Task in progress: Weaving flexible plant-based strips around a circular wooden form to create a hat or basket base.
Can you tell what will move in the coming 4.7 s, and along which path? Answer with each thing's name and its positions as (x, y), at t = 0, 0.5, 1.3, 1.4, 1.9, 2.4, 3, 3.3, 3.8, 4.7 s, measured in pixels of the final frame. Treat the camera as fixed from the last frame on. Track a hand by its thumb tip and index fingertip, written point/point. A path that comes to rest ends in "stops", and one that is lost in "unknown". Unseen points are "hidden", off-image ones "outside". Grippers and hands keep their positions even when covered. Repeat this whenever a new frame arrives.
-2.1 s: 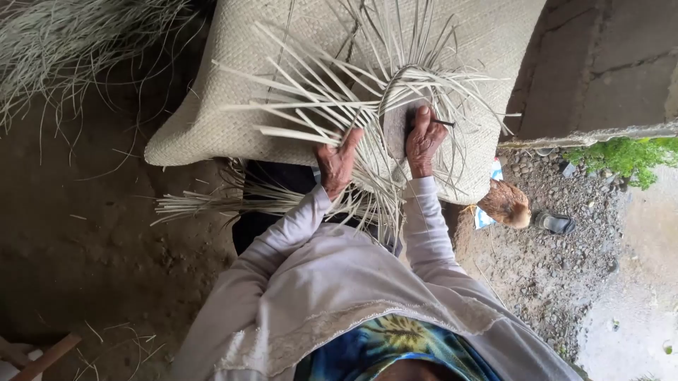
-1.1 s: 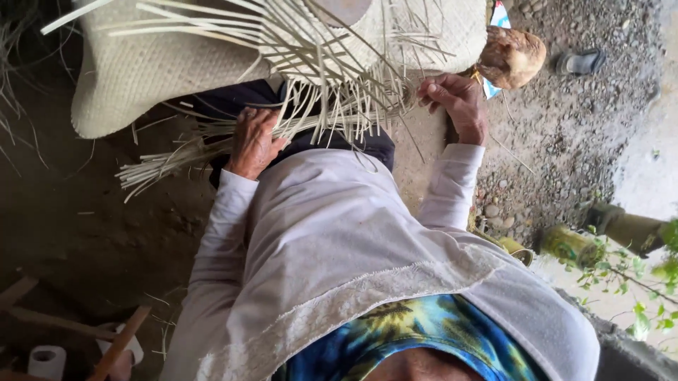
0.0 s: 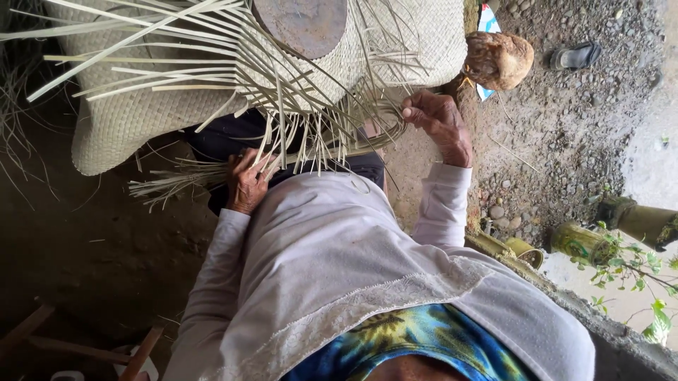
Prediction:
long pale plant strip: (398, 122) (407, 127) (446, 131) (421, 138) (204, 142) (176, 183) (208, 142) (163, 151) (355, 61) (295, 155)
left hand: (279, 165)/(277, 159) (289, 166)/(283, 159) (262, 223)/(261, 212) (245, 226)/(245, 229) (245, 142)/(239, 129) (226, 185)/(239, 173) (118, 193)/(114, 186) outside (271, 183)/(276, 185) (265, 204)/(258, 210)
right hand: (397, 112)/(402, 114) (426, 109)/(423, 114) outside (523, 16)/outside (245, 130)/(243, 128) (249, 147)/(254, 139) outside outside (331, 122)/(352, 101) outside

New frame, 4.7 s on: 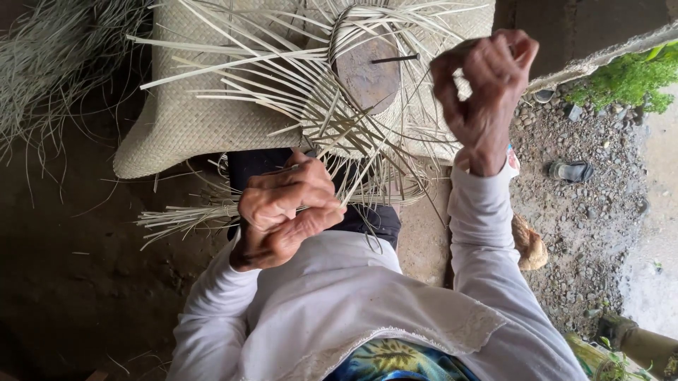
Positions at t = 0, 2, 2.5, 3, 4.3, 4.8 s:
partly woven piece on round wooden form: (363, 85) (363, 85) (363, 85) (363, 85) (350, 91) (363, 93)
long pale plant strip: (360, 180) (80, 79) (273, 53) hidden (296, 123) (310, 106)
left hand: (338, 212)/(334, 215) (68, 134)/(80, 99) (228, 73)/(229, 90) (281, 128)/(269, 119) (295, 141)/(287, 131) (302, 127)/(300, 129)

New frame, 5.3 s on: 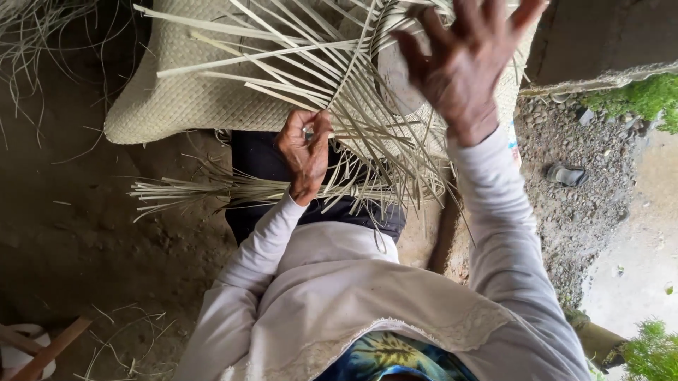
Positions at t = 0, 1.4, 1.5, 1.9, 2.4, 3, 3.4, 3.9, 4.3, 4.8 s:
long pale plant strip: (345, 79) (333, 101) hidden hidden hidden hidden hidden hidden hidden hidden
left hand: (330, 118)/(323, 119) (330, 112)/(329, 116) (330, 114)/(329, 115) (334, 118)/(328, 108) (334, 112)/(333, 103) (332, 100)/(331, 97) (337, 102)/(327, 86) (342, 101)/(337, 90) (337, 95)/(340, 93) (337, 95)/(334, 82)

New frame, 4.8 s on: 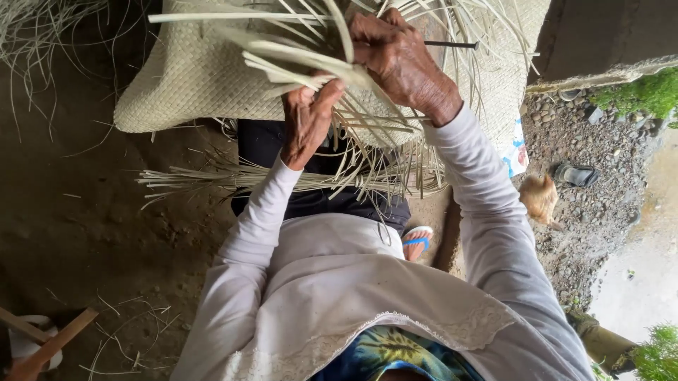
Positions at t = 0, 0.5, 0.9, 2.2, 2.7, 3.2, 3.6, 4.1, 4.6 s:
left hand: (339, 90)/(336, 76) (342, 82)/(346, 69) (344, 76)/(340, 76) (327, 70)/(345, 65) (339, 70)/(345, 68) (316, 71)/(317, 73) (345, 64)/(358, 52) (356, 65)/(348, 72) (349, 64)/(341, 63)
right hand: (344, 64)/(343, 58) (342, 56)/(341, 34) (347, 69)/(354, 63) (352, 52)/(354, 25) (347, 51)/(358, 36) (364, 39)/(354, 38) (361, 38)/(359, 37) (360, 31)/(365, 33) (361, 47)/(368, 54)

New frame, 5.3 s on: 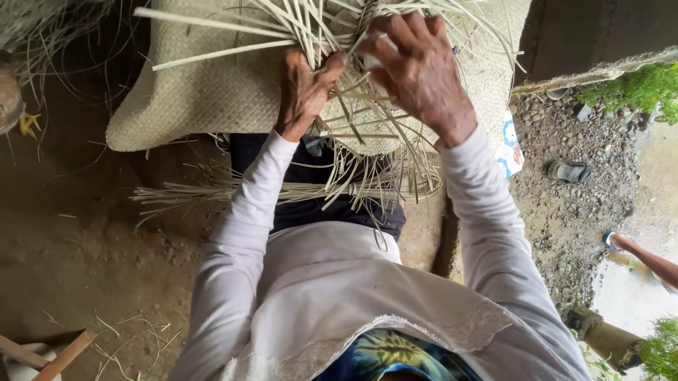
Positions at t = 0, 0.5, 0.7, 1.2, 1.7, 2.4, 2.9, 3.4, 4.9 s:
partly woven piece on round wooden form: (383, 72) (388, 66) (388, 65) (385, 71) (385, 73) (384, 76) (386, 72) (388, 73) (375, 84)
long pale plant strip: hidden hidden hidden hidden hidden (402, 196) (478, 192) (317, 147) (311, 140)
left hand: (324, 91)/(319, 67) (309, 66)/(315, 79) (342, 67)/(339, 70) (329, 57)/(303, 55) (339, 55)/(306, 55) (333, 68)/(324, 73) (329, 69)/(315, 86) (289, 82)/(293, 81) (306, 154)/(300, 150)
right hand: (353, 72)/(365, 50) (365, 67)/(382, 81) (371, 80)/(389, 95) (460, 145)/(460, 153) (488, 179)/(487, 188) (427, 190)/(431, 198) (643, 63)/(633, 76) (328, 156)/(322, 161) (315, 114)/(327, 105)

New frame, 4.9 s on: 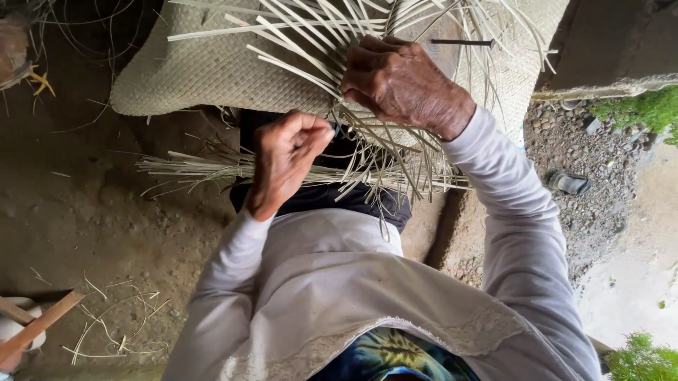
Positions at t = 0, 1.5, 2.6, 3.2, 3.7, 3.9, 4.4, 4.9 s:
partly woven piece on round wooden form: (413, 67) (427, 62) (424, 59) (425, 62) (423, 59) (422, 61) (422, 61) (416, 61)
left hand: (329, 133)/(324, 128) (347, 104)/(342, 97) (348, 94)/(345, 90) (354, 87)/(349, 71) (353, 84)/(349, 78) (350, 80)/(349, 88) (354, 82)/(354, 76) (348, 83)/(347, 75)
right hand: (344, 91)/(358, 83) (350, 91)/(342, 86) (345, 72)/(344, 62) (344, 69)/(361, 50) (365, 62)/(359, 70) (361, 63)/(355, 64) (361, 70)/(352, 71) (362, 65)/(366, 80)

